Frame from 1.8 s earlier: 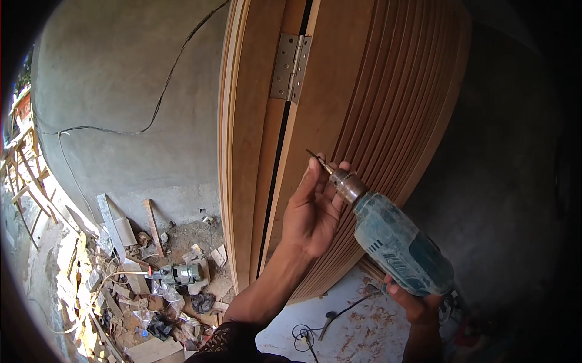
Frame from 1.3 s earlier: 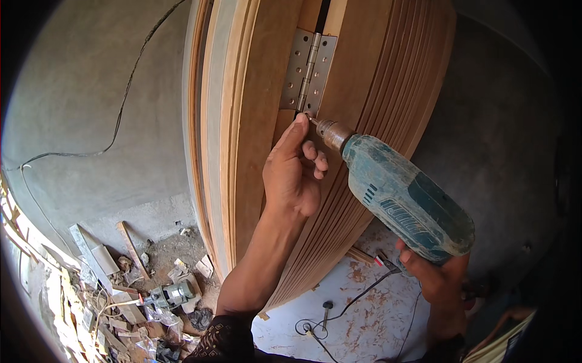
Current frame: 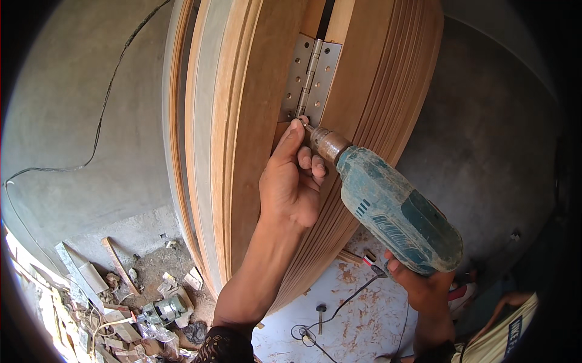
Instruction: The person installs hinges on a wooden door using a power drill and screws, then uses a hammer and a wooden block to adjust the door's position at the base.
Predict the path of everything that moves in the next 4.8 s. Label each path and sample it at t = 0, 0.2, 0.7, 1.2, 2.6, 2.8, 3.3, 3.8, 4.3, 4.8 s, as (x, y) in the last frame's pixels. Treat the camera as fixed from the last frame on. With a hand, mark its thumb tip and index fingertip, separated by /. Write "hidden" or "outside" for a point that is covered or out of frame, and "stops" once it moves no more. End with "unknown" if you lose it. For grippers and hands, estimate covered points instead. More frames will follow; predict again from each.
teal power drill: (397, 211) (399, 210) (396, 208) (400, 202) (403, 194) (403, 191) (398, 185) (410, 177) (417, 280) (413, 307)
small screw: (298, 120) (301, 119) (299, 118) (286, 116) (283, 113) (283, 113) (282, 111) (281, 104) hidden hidden
left hand: (292, 122)/(305, 122) (295, 122)/(306, 122) (294, 121)/(304, 122) (303, 134)/(316, 134) (348, 123)/(370, 126) (344, 121)/(369, 124) (348, 123)/(362, 120) (346, 107)/(360, 94) (408, 246)/(411, 254) (278, 361)/(271, 362)
right hand: (393, 261)/(405, 227) (394, 261)/(406, 228) (395, 262)/(403, 230) (402, 257)/(408, 217) (413, 242)/(422, 200) (413, 242)/(423, 196) (407, 218)/(412, 157) (432, 195)/(435, 141) (412, 292)/(405, 277) (426, 319)/(413, 302)

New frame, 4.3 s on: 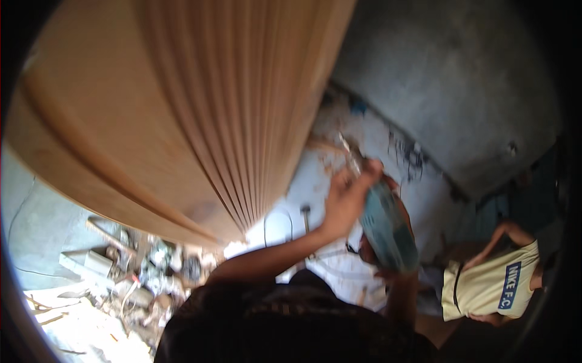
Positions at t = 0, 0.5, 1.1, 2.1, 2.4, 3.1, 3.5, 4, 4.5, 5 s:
teal power drill: (386, 222) (396, 227) (353, 215) (363, 184) (360, 187) hidden hidden (334, 186) stops
slatted wooden door: (227, 91) (227, 91) (227, 91) (227, 91) (227, 91) (227, 91) (268, 204) (277, 192) stops
small wooden shim: hidden (246, 238) (246, 238) (241, 245) (240, 245) (243, 239) (249, 237) (254, 266) hidden hidden
flat wooden block: hidden hidden hidden hidden hidden (288, 188) (288, 188) (289, 187) (284, 189) (311, 185)
left hand: (372, 160)/(381, 170) (260, 285)/(254, 287) (289, 272)/(289, 276) (235, 244)/(232, 254) (233, 246)/(234, 253) (236, 241)/(237, 241) (245, 243)/(249, 243) (251, 270)/(250, 275) (265, 213)/(256, 215) (285, 205)/(284, 203)
right hand: (384, 227)/(376, 198) (413, 238)/(397, 215) (354, 229)/(353, 211) (357, 191)/(365, 180) (355, 192)/(361, 177) (293, 173)/(286, 161) (294, 169)/(287, 161) (290, 191)/(284, 183) (282, 187)/(281, 186) (299, 191)/(298, 185)

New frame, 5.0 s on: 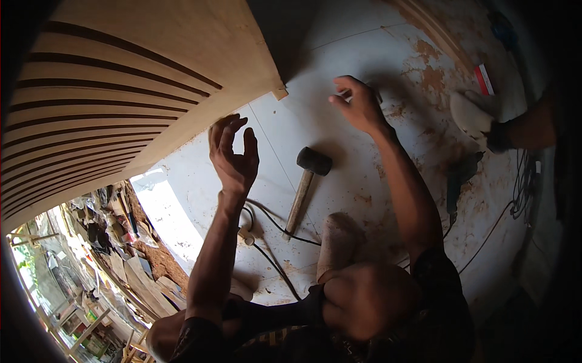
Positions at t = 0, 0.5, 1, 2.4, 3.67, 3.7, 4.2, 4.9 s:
slatted wooden door: (109, 95) (164, 123) (158, 117) (176, 103) (193, 97) (190, 97) (199, 91) (74, 92)
rubber mallet with wooden handle: (307, 177) (307, 177) (312, 169) (226, 155) (273, 138) (272, 141) (314, 118) (357, 138)
left hand: (249, 131)/(245, 121) (295, 12)/(286, 0) (284, 11)/(258, 2) (269, 9)/outside (269, 16)/(252, 2) (271, 20)/(254, 6) (267, 21)/(237, 7) (272, 15)/(244, 11)
right hand: (331, 100)/(337, 82) (292, 81)/(299, 63) (305, 181)/(303, 169) (222, 160)/(230, 157) (256, 160)/(265, 153) (260, 157)/(269, 151) (300, 126)/(304, 122) (349, 138)/(353, 119)

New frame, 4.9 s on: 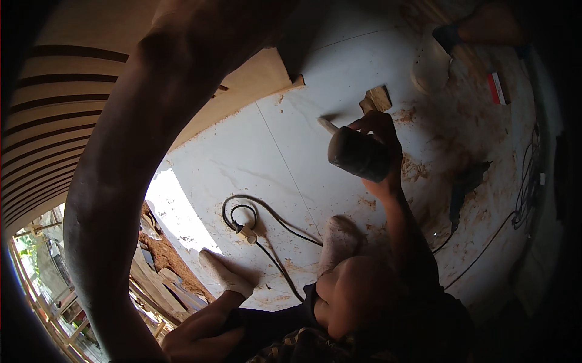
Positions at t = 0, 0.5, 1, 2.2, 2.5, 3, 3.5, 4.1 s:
slatted wooden door: (64, 113) (60, 114) (49, 127) (22, 158) (236, 86) (255, 73) (127, 120) (127, 120)
rubber mallet with wooden handle: (353, 147) (359, 54) (302, 35) (270, 17) (194, 26) (180, 24) (303, 21) (342, 62)
left hand: (264, 20)/(233, 17) (243, 16)/(224, 24) (247, 27)/(229, 18) (244, 57)/(217, 2) (257, 46)/(215, 14) (306, 16)/(233, 9) (310, 120)/(312, 106) (257, 141)/(252, 138)
right hand: (345, 145)/(350, 126) (361, 38)/(363, 32) (300, 6)/(295, 2) outside (193, 41)/(193, 36) (189, 43)/(189, 38) (290, 4)/(292, 2) (351, 51)/(341, 53)

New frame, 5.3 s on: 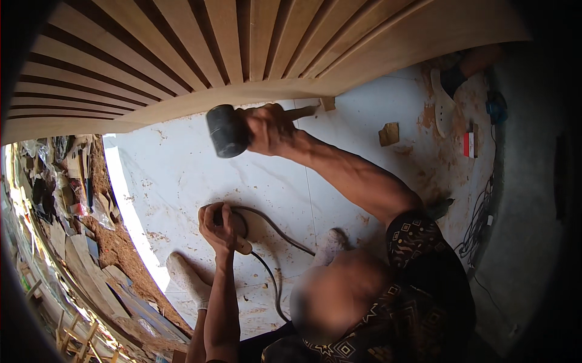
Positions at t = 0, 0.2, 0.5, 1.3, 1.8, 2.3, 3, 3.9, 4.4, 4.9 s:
slatted wooden door: (218, 50) (218, 50) (218, 50) (218, 50) (218, 50) (218, 50) outside (234, 26) stops
rubber mallet with wooden handle: (255, 124) (266, 130) (280, 136) (305, 188) (326, 193) (359, 209) (370, 138) (394, 120) (398, 122) (421, 153)
narrow wooden wedge: (328, 103) (328, 103) (328, 103) (328, 103) (328, 103) (328, 103) (328, 103) (329, 103) (341, 100) (330, 70)
left hand: (223, 206)/(221, 206) (225, 209)/(222, 207) (227, 211)/(224, 209) (235, 205)/(233, 201) (314, 202)/(314, 201) (420, 110)/(437, 106) (398, 36)/(395, 16) (332, 124)/(320, 113) (345, 123)/(340, 109) (365, 99)/(354, 76)
right hand: (238, 130)/(238, 123) (247, 142)/(255, 136) (264, 153)/(274, 143) (297, 201)/(294, 194) (336, 227)/(335, 188) (350, 227)/(365, 218) (361, 148)/(371, 140) (393, 120)/(396, 117) (400, 120)/(401, 117) (421, 163)/(429, 159)

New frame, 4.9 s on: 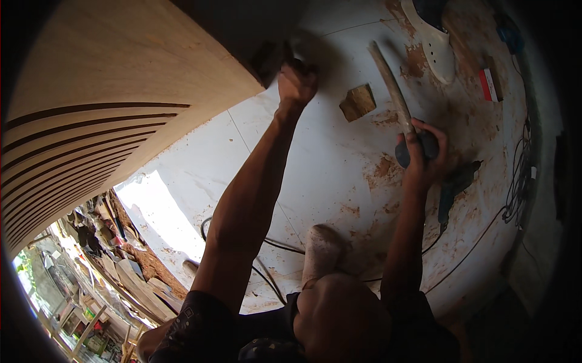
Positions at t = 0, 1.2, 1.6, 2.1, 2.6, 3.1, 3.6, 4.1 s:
slatted wooden door: (96, 136) (96, 136) (96, 136) (96, 136) (96, 136) (16, 159) (20, 125) (26, 126)
rubber mallet with wooden handle: (405, 120) (420, 201) (420, 201) (420, 201) (419, 211) (421, 187) stops
flat wooden block: (357, 103) (357, 103) (373, 246) (368, 265) stops
extension socket with black cord: (228, 252) (228, 252) (237, 268) (240, 317) stops
left hand: (320, 70)/(300, 49) (271, 225)/(262, 199) (271, 280)/(268, 261) (249, 316)/(251, 310) (232, 263)/(235, 259) (113, 165)/(86, 151) (86, 90)/(68, 39) (174, 250)/(167, 229)
right hand: (409, 134)/(420, 125) (379, 135)/(390, 110) (390, 224)/(402, 204) (357, 302)/(373, 296) (396, 222)/(420, 210) (410, 196)/(423, 185) (413, 193)/(425, 183) (416, 194)/(428, 184)

